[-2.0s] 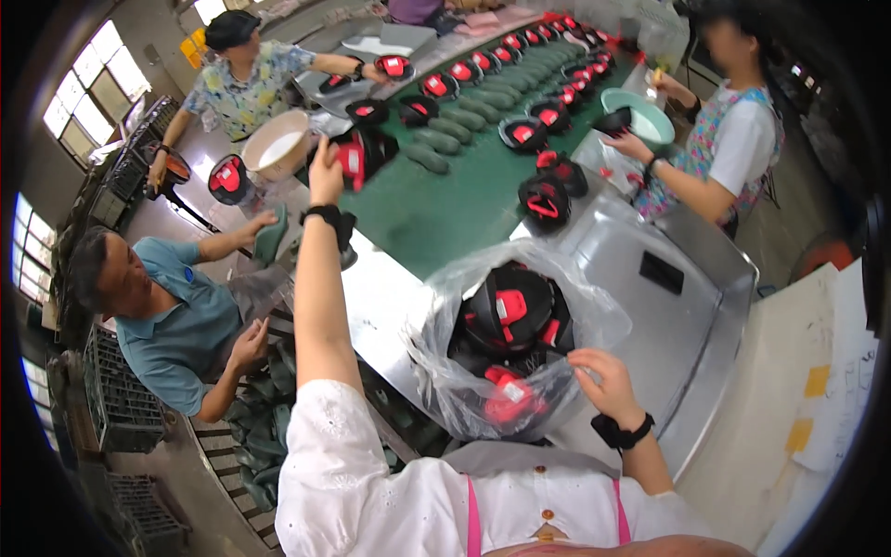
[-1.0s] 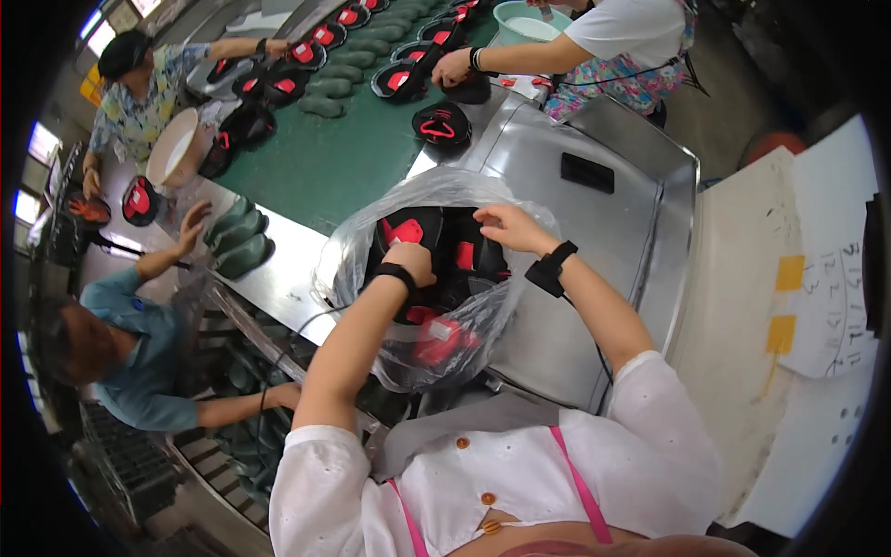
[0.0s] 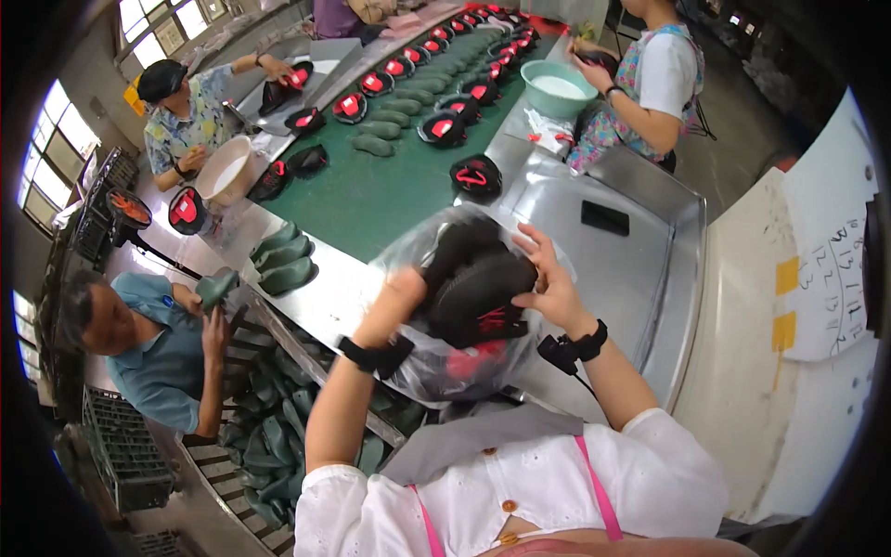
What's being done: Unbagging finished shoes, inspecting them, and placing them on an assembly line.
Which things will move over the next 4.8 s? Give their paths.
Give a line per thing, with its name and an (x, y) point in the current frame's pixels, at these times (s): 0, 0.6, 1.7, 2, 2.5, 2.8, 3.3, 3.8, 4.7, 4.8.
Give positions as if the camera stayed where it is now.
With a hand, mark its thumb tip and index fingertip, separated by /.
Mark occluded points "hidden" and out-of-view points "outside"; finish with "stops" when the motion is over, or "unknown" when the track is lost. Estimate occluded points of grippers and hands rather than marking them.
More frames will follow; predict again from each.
clear plastic bag: (459, 320) (462, 303) (467, 305) (468, 308) (468, 308) (487, 303) (504, 307) (472, 320) (497, 336) (497, 336)
black and red shoe: (457, 258) (318, 216) (355, 124) (355, 124) (355, 124) (355, 124) (355, 124) (355, 124) hidden hidden
black and red shoe: (482, 301) (329, 226) (365, 116) (365, 116) (365, 116) (365, 116) (365, 116) (365, 116) hidden hidden
bunch of black and red shoes: hidden (492, 281) (492, 281) (494, 282) (480, 276) (503, 275) (515, 301) (527, 301) (495, 235) (514, 223)
left hand: (426, 285)/(439, 277) (321, 225)/(323, 231) (467, 384)/(471, 353) (476, 331)/(479, 310) (466, 268)/(456, 255) (484, 270)/(475, 257) (491, 300)/(487, 278) (481, 291)/(491, 283) (421, 235)/(431, 191) (425, 251)/(449, 209)
right hand: (514, 302)/(516, 269) (537, 315)/(532, 300) (515, 335)/(512, 321) (501, 298)/(497, 285) (494, 266)/(492, 247) (498, 256)/(512, 229) (526, 247)/(531, 213) (535, 293)/(533, 268) (540, 245)/(540, 216) (539, 257)/(561, 220)

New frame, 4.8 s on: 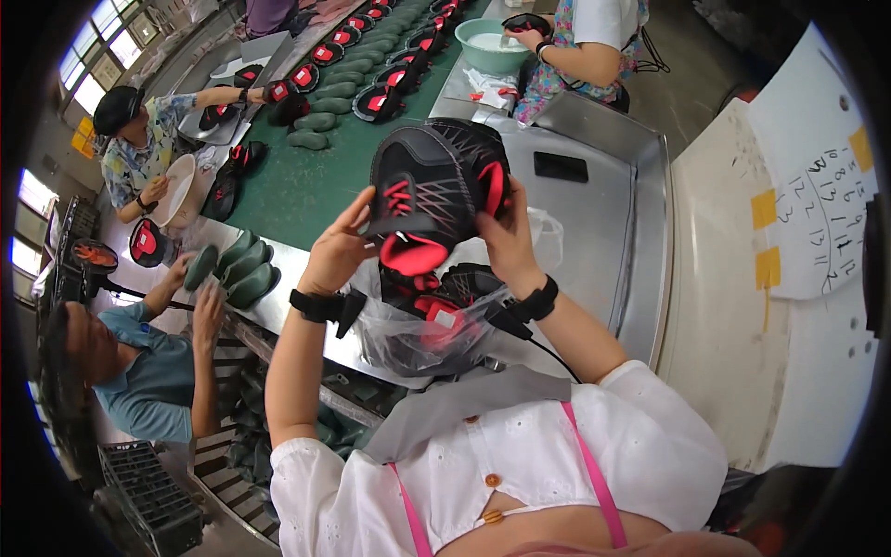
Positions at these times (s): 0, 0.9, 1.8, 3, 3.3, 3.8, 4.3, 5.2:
clear plastic bag: (445, 313) (445, 313) (445, 313) (452, 264) (439, 276) (440, 275) (449, 268) (426, 262)
bunch of black and red shoes: (434, 188) (417, 227) (437, 233) (447, 158) stops
stack of black and red shoes: hidden hidden hidden (436, 311) (427, 326) (433, 281) (437, 285) (444, 295)
left hand: (353, 236)/(370, 186) (374, 249)/(383, 233) (402, 242)/(403, 236) (431, 276)/(438, 253) (399, 368)/(404, 336) (422, 333)/(412, 320) (402, 355)/(404, 345) (409, 298)/(401, 272)
right hand: (475, 218)/(494, 175) (462, 287)/(465, 213) (473, 244)/(452, 217) (468, 315)/(461, 292) (441, 352)/(421, 322) (467, 315)/(464, 301) (468, 352)/(463, 332) (443, 345)/(435, 316)

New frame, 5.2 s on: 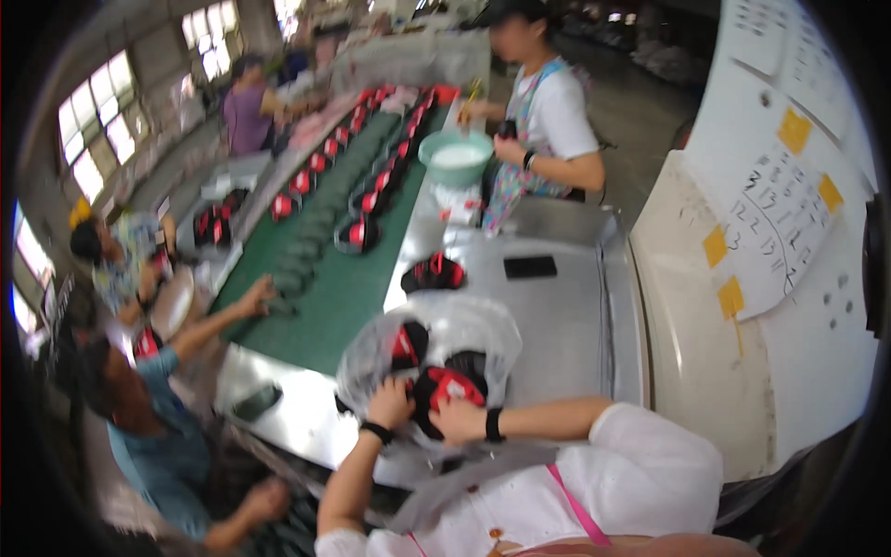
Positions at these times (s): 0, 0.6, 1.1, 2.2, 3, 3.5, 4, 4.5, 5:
clear plastic bag: (429, 369) (415, 395) (408, 371) stops
black and red shoe: hidden (478, 307) (426, 291) (357, 335) (346, 306) (393, 305) (401, 282) (382, 300) (382, 300)
stack of black and red shoes: (448, 397) (469, 333) (421, 331) (413, 363) (414, 408) (438, 381) (464, 360) (394, 341) (233, 297)
left hand: (416, 402)/(406, 380) (414, 423)/(414, 389) (387, 357)/(406, 335) (400, 370)/(391, 352) (340, 340)/(338, 336) (372, 314)/(372, 306) (397, 291)/(396, 294) (380, 339)/(376, 334) (290, 275)/(292, 274)
right hand: (452, 441)/(442, 416) (509, 323)/(489, 311) (470, 302)/(447, 292) (427, 347)/(431, 300) (461, 402)/(474, 394) (485, 383)/(490, 352) (502, 376)/(506, 346) (440, 355)/(446, 296) (459, 394)/(450, 371)

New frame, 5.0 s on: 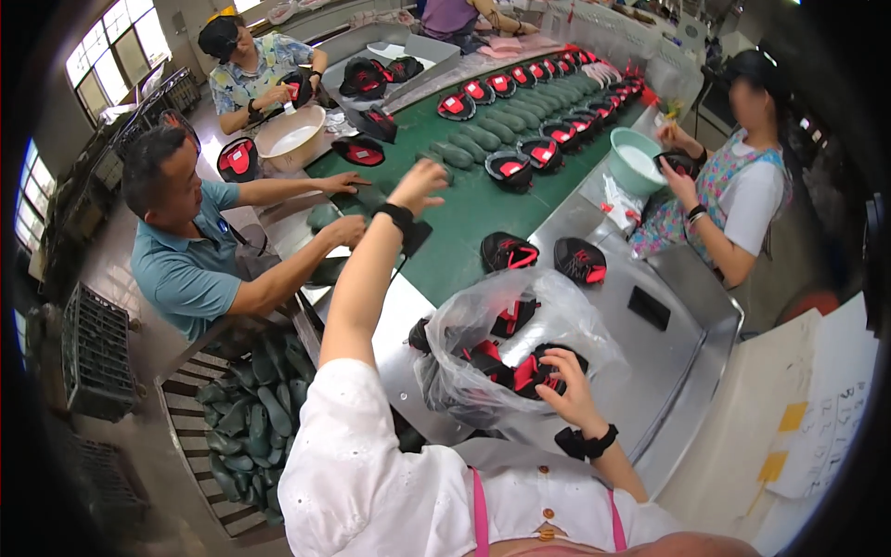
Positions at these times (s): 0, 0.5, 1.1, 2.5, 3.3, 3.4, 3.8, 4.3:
clear plastic bag: (515, 341) (525, 354) (507, 348) (508, 370) stops
black and red shoe: (487, 362) (487, 362) (487, 362) (510, 345) (488, 363) (499, 365) (490, 369) (487, 369)
black and red shoe: hidden hidden (462, 335) (548, 375) (645, 373) (612, 405) (496, 306) (403, 136)
black and red shoe: hidden hidden hidden (577, 361) (630, 320) stops
left hand: (444, 170)/(443, 169) (470, 409)/(485, 380) (424, 336)/(416, 328) (484, 387)/(490, 394) (467, 391)/(459, 346) (470, 389)/(476, 348) (469, 386)/(456, 352) (463, 372)/(436, 367)
right hand: (541, 389)/(547, 362) (517, 445)/(508, 428) (477, 329)/(482, 329) (603, 336)/(586, 331) (692, 340)/(670, 333) (655, 353)/(629, 346) (537, 271)/(522, 278) (441, 264)/(439, 267)

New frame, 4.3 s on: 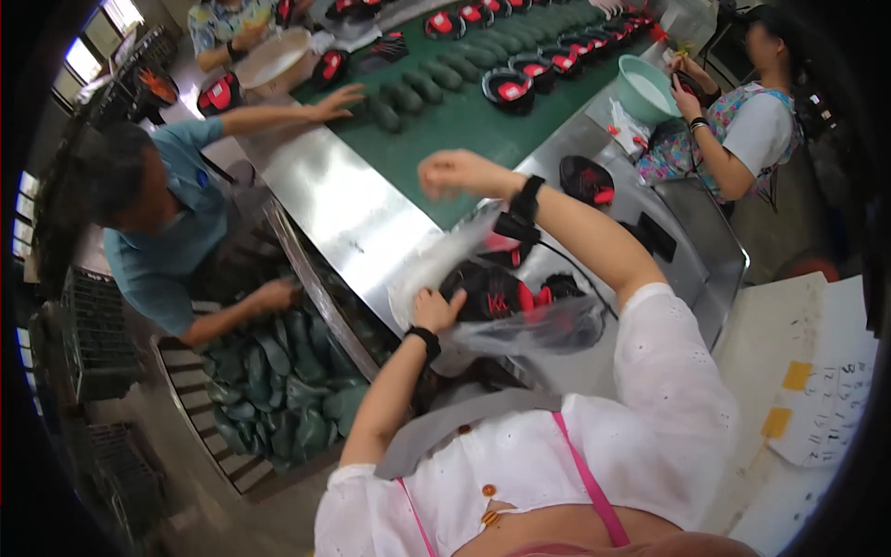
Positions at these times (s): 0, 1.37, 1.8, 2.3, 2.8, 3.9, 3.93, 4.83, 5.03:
clear plastic bag: (494, 292) (494, 292) (494, 292) (494, 292) (494, 292) (520, 286) (523, 289) (517, 291) (545, 314)
black and red shoe: (487, 292) (659, 265) (656, 277) stops
black and red shoe: (557, 295) (557, 295) (557, 295) (557, 295) (557, 295) (567, 317) (570, 319) (537, 320) (536, 286)
left hand: (462, 297)/(433, 291) (506, 270)/(499, 255) (517, 270)/(508, 272) (468, 274)/(490, 253) (494, 257)/(494, 239) (548, 320)/(551, 286) (548, 321)/(552, 287) (492, 308)/(493, 307) (478, 288)/(474, 291)
right hand: (436, 179)/(433, 183) (683, 268)/(672, 270) (540, 279)/(538, 253) (555, 258)/(542, 237) (559, 243)/(549, 221) (586, 297)/(594, 285) (591, 292)/(602, 280) (578, 317)/(590, 286) (591, 327)/(596, 293)

